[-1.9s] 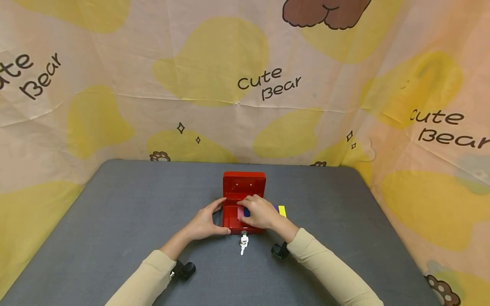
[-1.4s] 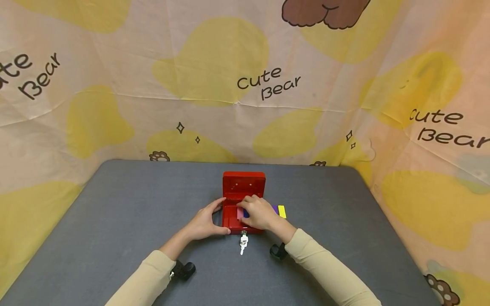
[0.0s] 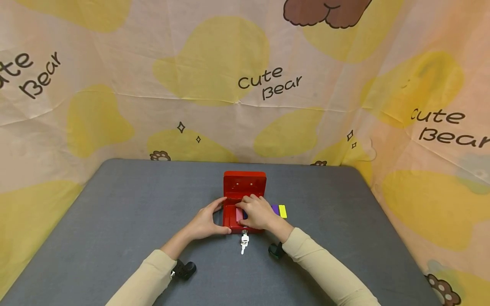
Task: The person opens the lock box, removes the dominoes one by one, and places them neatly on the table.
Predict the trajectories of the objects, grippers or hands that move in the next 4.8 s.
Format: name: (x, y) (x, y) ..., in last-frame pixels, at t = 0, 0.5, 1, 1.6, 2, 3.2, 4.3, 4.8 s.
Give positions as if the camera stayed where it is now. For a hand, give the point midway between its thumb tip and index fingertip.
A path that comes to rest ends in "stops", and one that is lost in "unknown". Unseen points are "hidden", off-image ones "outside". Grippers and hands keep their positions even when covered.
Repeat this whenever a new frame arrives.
pink domino: (240, 215) (240, 215) (240, 215) (246, 209) (253, 208) (277, 206) (291, 211) (290, 212)
right hand: (234, 215) (234, 215) (235, 215) (241, 211) (247, 208) (273, 206) (285, 210) (285, 211)

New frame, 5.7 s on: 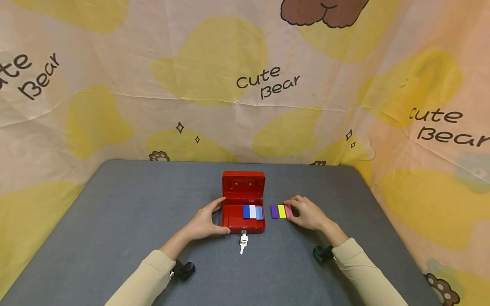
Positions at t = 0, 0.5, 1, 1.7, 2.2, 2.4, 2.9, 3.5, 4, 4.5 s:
dark blue domino: (247, 212) (247, 212) (247, 212) (247, 212) (247, 212) (247, 212) (247, 212) (243, 214) (234, 214) (232, 212)
white domino: (253, 212) (253, 212) (253, 212) (253, 212) (253, 212) (253, 212) (253, 212) (250, 215) (240, 217) (238, 214)
light blue domino: (259, 212) (259, 212) (259, 212) (259, 212) (259, 212) (259, 212) (259, 212) (256, 217) (247, 218) (244, 215)
right hand: (283, 210) (278, 205) (267, 203) (254, 204) (247, 204) (245, 206) (241, 210) (240, 212) (230, 211) (232, 206)

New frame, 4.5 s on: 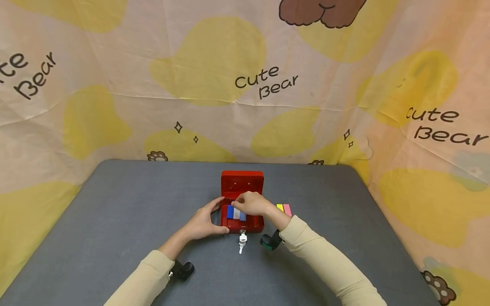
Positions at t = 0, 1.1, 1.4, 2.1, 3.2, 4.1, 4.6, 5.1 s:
right hand: (231, 206) (235, 209) (233, 208) (233, 208) (222, 212) stops

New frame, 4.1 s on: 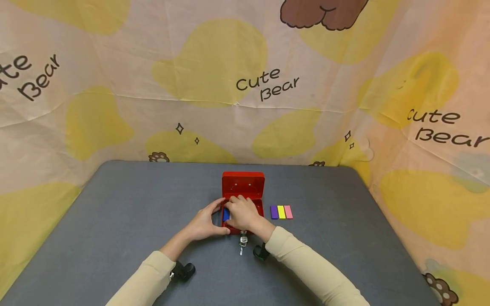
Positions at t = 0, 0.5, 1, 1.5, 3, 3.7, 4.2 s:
dark blue domino: (227, 214) (226, 215) (227, 214) (229, 213) (262, 204) (275, 204) (285, 206)
right hand: (222, 215) (222, 215) (222, 215) (224, 214) (257, 205) (271, 204) (281, 207)

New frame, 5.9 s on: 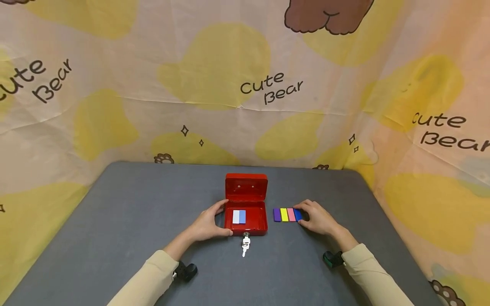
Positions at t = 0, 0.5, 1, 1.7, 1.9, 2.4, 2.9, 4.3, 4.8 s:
right hand: (293, 215) (290, 209) (263, 204) (236, 212) (233, 214) (229, 216) (230, 217) (231, 216) (237, 214)

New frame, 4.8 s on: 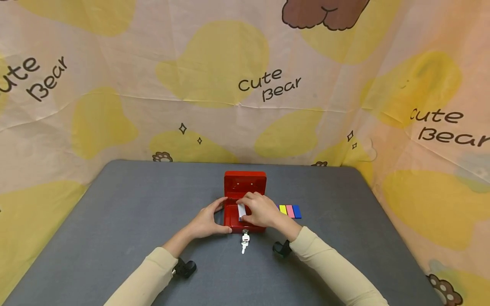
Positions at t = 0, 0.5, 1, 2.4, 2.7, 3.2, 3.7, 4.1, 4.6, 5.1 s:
white domino: (241, 210) (252, 205) (262, 203) (296, 206) (301, 207) stops
right hand: (236, 211) (247, 207) (258, 205) (293, 207) (297, 208) (300, 210) (300, 212) (299, 212) (299, 211) (289, 204)

